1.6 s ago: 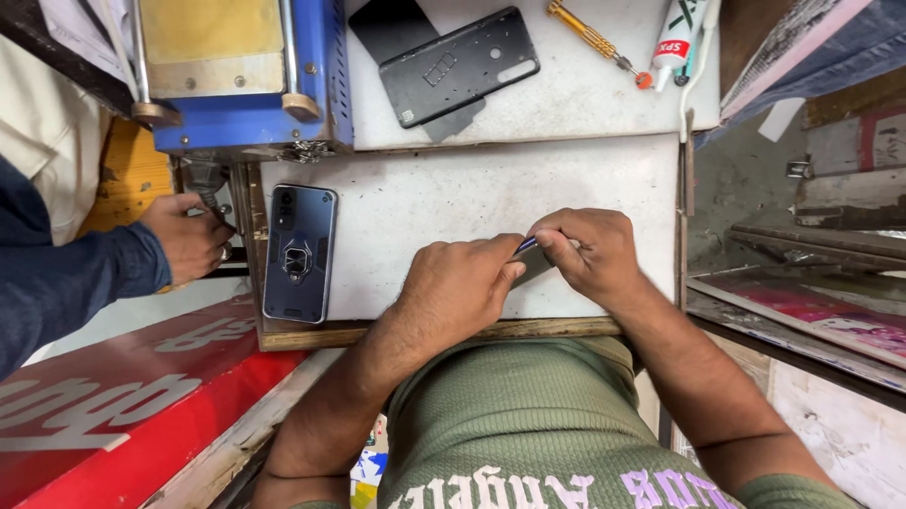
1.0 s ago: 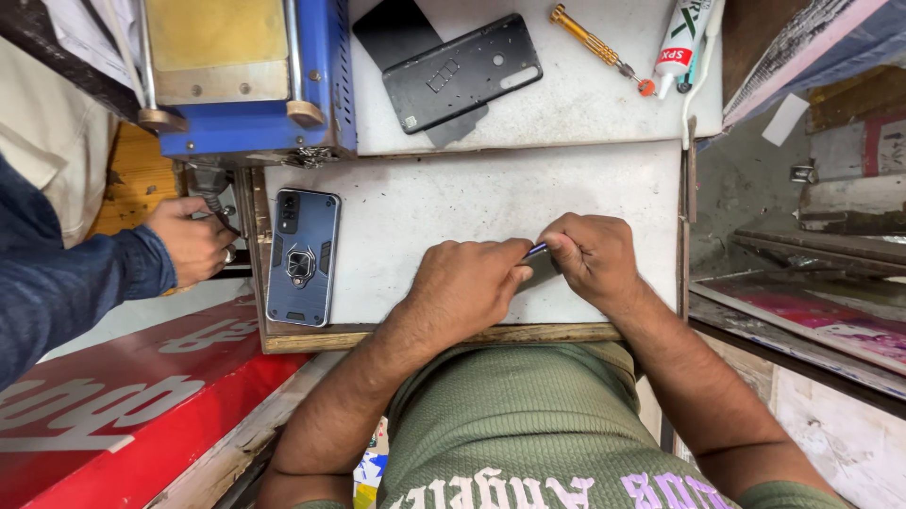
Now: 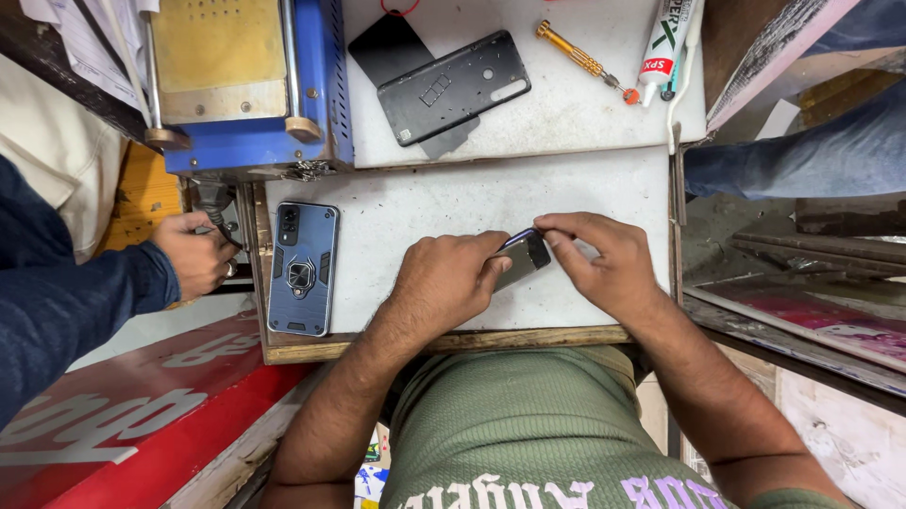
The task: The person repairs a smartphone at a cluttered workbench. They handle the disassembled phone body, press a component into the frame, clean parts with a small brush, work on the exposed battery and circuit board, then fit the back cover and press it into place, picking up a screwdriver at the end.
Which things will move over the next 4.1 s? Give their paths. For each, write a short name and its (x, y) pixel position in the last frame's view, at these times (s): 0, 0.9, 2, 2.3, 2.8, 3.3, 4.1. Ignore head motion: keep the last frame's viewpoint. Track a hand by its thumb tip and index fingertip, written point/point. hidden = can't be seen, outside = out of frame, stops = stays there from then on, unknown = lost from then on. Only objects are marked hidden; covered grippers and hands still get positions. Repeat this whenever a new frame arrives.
black smartphone with no back cover: (498, 266) (486, 264) (488, 236) (506, 249) (512, 267) stops
left hand: (510, 264)/(505, 245) (505, 258)/(494, 254) (507, 256)/(507, 240) (505, 254)/(484, 203) (506, 258)/(507, 229) stops
right hand: (550, 237)/(542, 220) (554, 224)/(558, 215) (556, 253)/(559, 206) (566, 243)/(557, 204) (569, 227)/(554, 201) (568, 237)/(554, 204) (561, 248)/(550, 204)

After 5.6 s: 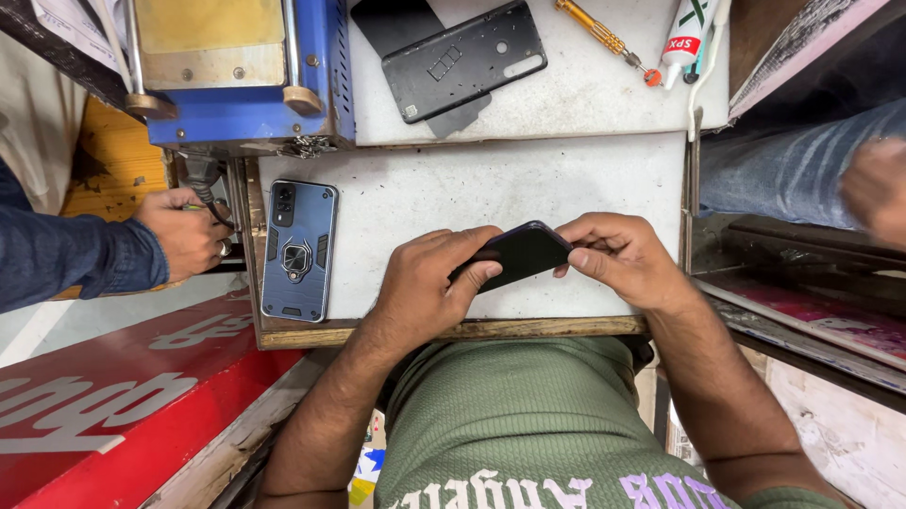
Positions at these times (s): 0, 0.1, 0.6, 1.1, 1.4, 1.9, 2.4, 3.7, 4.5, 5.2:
black smartphone with no back cover: (500, 260) (501, 262) (498, 258) (489, 252) (491, 246) (494, 242) (479, 235) (452, 251) (488, 238) (525, 233)
left hand: (503, 267)/(500, 231) (508, 271)/(506, 234) (503, 266)/(500, 226) (497, 260)/(497, 227) (494, 256)/(508, 234) (480, 247)/(502, 229) (463, 246)/(454, 210) (459, 255)/(454, 229) (483, 226)/(473, 212) (514, 252)/(507, 225)
right hand: (574, 256)/(559, 247) (574, 253)/(565, 250) (570, 250)/(560, 246) (574, 248)/(552, 209) (548, 247)/(535, 230) (551, 251)/(534, 234) (516, 240)/(522, 229) (468, 259)/(479, 243) (535, 233)/(517, 206) (567, 231)/(550, 209)

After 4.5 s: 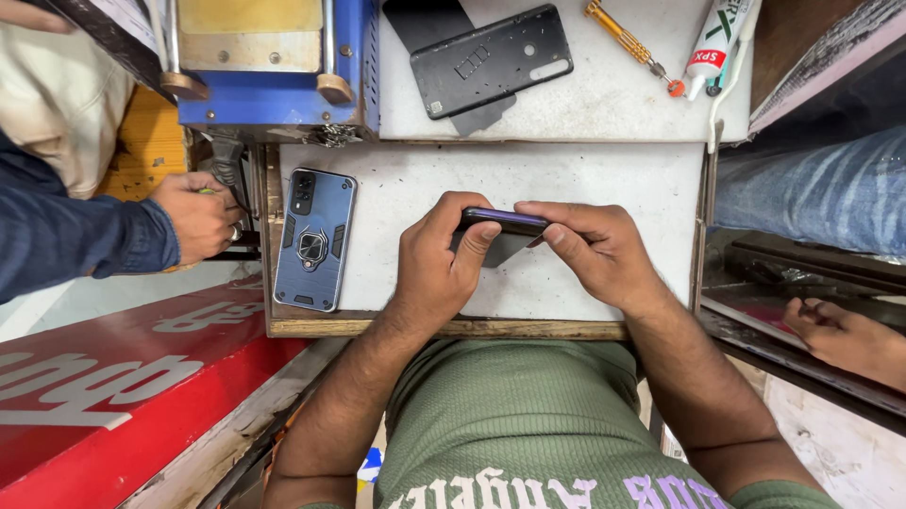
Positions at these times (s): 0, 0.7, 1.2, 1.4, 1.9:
black smartphone with no back cover: (501, 238) (537, 234) (510, 222) (504, 228) (498, 229)
left hand: (498, 224)/(488, 210) (525, 253)/(519, 226) (514, 242)/(526, 217) (518, 259)/(532, 222) (456, 260)/(458, 243)
right hand: (548, 235)/(530, 207) (580, 235)/(564, 212) (607, 206)/(585, 215) (659, 181)/(645, 174) (666, 109)/(679, 72)

